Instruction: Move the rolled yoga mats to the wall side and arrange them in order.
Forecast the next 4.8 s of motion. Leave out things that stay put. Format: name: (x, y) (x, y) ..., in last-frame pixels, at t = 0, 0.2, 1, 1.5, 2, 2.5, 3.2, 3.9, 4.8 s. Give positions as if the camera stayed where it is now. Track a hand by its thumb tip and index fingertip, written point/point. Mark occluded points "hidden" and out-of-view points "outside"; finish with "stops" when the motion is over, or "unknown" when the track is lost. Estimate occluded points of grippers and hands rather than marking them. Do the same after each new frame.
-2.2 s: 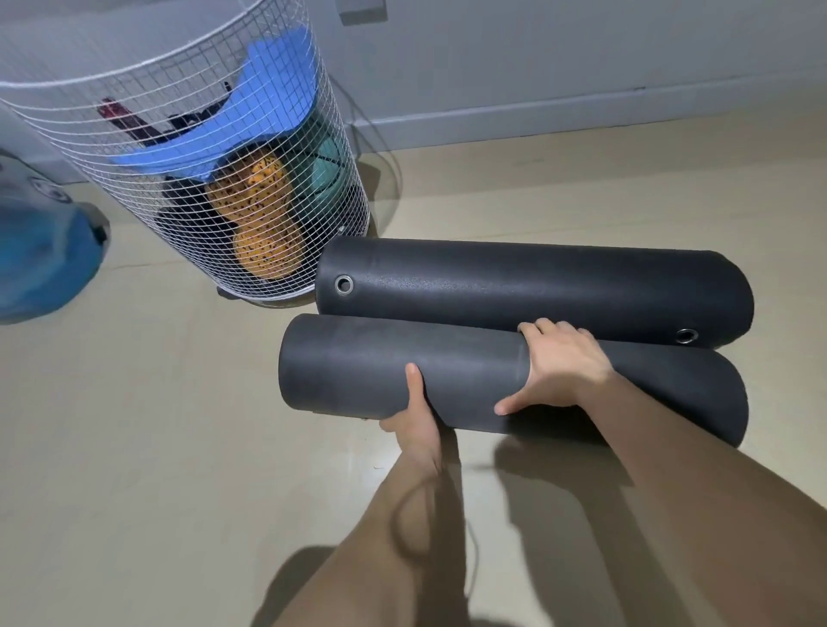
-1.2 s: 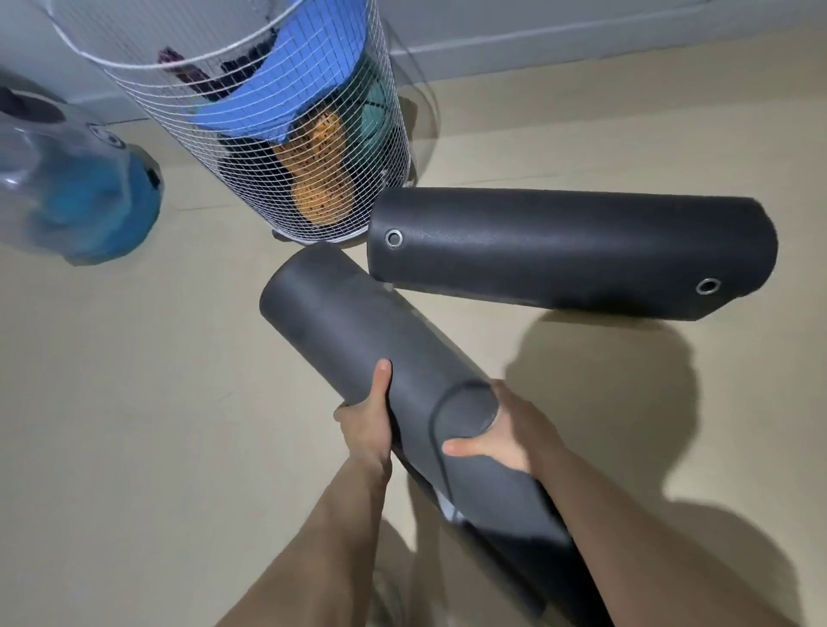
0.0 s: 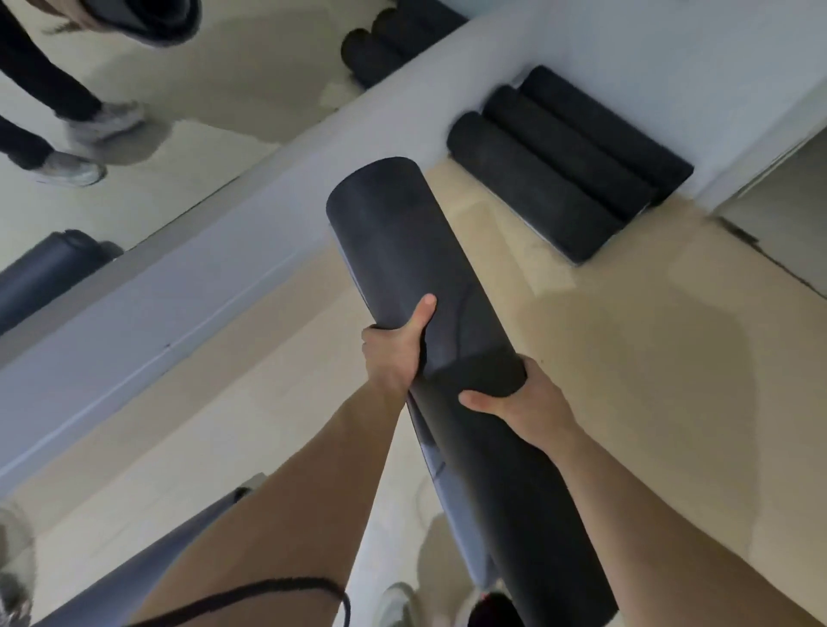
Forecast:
plain dark gray rolled yoga mat: (465, 381) (490, 307) (485, 243) (492, 238) (490, 219) (490, 219) hidden hidden hidden
black rolled yoga mat with metal eyelets: (129, 582) (129, 582) (129, 582) (129, 582) (129, 582) (129, 582) (129, 582) (168, 586) (174, 587)
left hand: (433, 291)/(407, 315) (477, 189)/(449, 231) (476, 186)/(456, 200) (485, 183)/(465, 198) (464, 211)/(438, 220) (341, 494)/(303, 507) outside outside outside
right hand: (459, 394)/(497, 356) (499, 278)/(527, 260) (487, 213)/(508, 187) (500, 207)/(504, 179) (498, 185)/(492, 162) (367, 437)/(345, 399) outside/(192, 605) outside/(110, 591) outside/(103, 612)

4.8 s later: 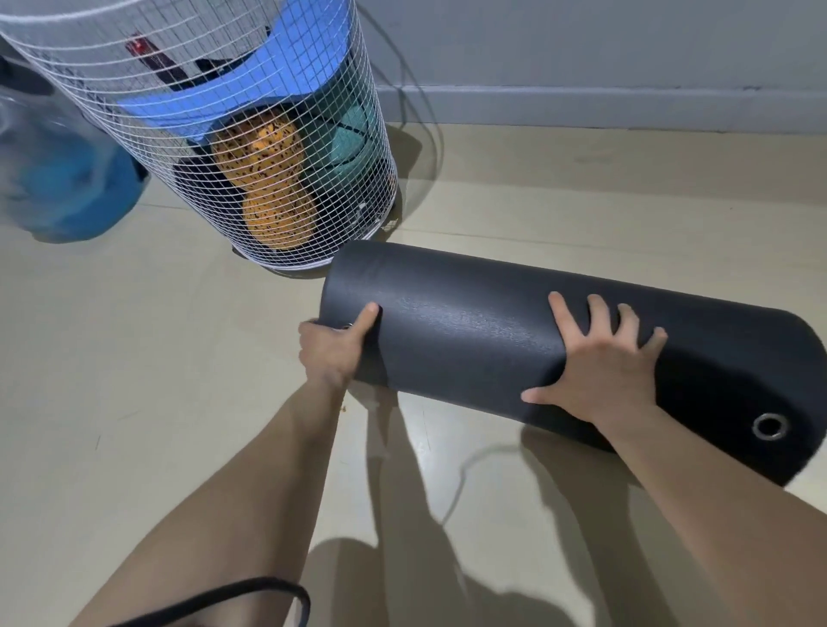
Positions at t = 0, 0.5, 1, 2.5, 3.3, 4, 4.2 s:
black rolled yoga mat with metal eyelets: (556, 349) (544, 351) (550, 344) (544, 352) (512, 373) (485, 335) (503, 339)
left hand: (381, 306)/(332, 327) (373, 305)/(328, 306) (379, 311)/(358, 311) (371, 300)/(324, 326) (509, 367)/(487, 334) (542, 331)/(484, 289) (405, 306)/(342, 305)
right hand: (511, 393)/(557, 284) (531, 412)/(557, 296) (559, 395)/(562, 276) (574, 387)/(569, 305) (592, 405)/(562, 317) (716, 298)/(795, 289) (720, 307)/(791, 298)

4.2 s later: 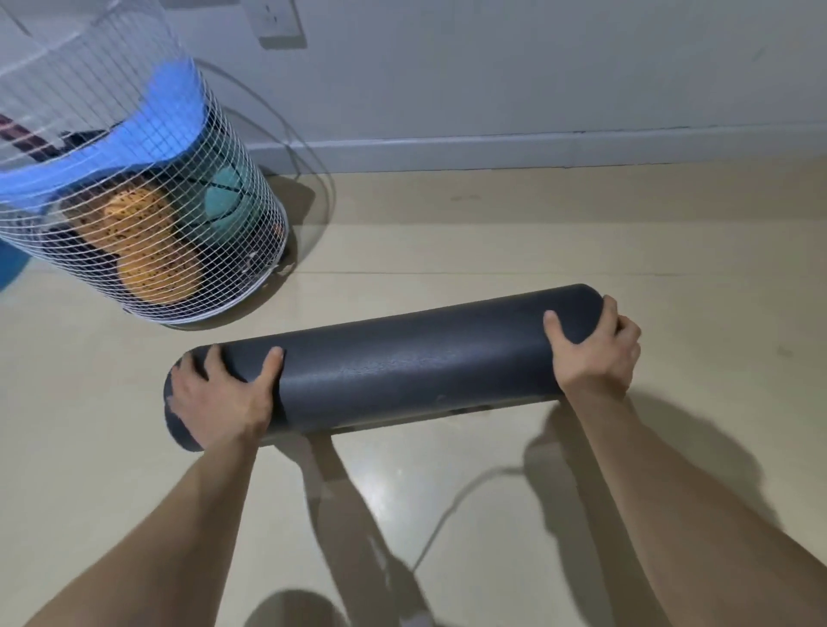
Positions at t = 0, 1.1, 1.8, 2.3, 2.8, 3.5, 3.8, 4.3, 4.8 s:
black rolled yoga mat with metal eyelets: (394, 366) (389, 348) (391, 351) (379, 414) (372, 435) (359, 446) (439, 423) outside outside
left hand: (272, 347)/(218, 353) (354, 332)/(342, 313) (320, 344)/(259, 407) (317, 386)/(291, 427) (389, 408)/(376, 349) (374, 449)/(361, 396) (432, 428)/(380, 388) outside outside
right hand: (548, 316)/(603, 303) (390, 346)/(432, 297) (355, 321)/(400, 318) (364, 412)/(389, 368) (344, 463)/(384, 371) (413, 459)/(418, 514) (446, 407)/(489, 421) outside outside

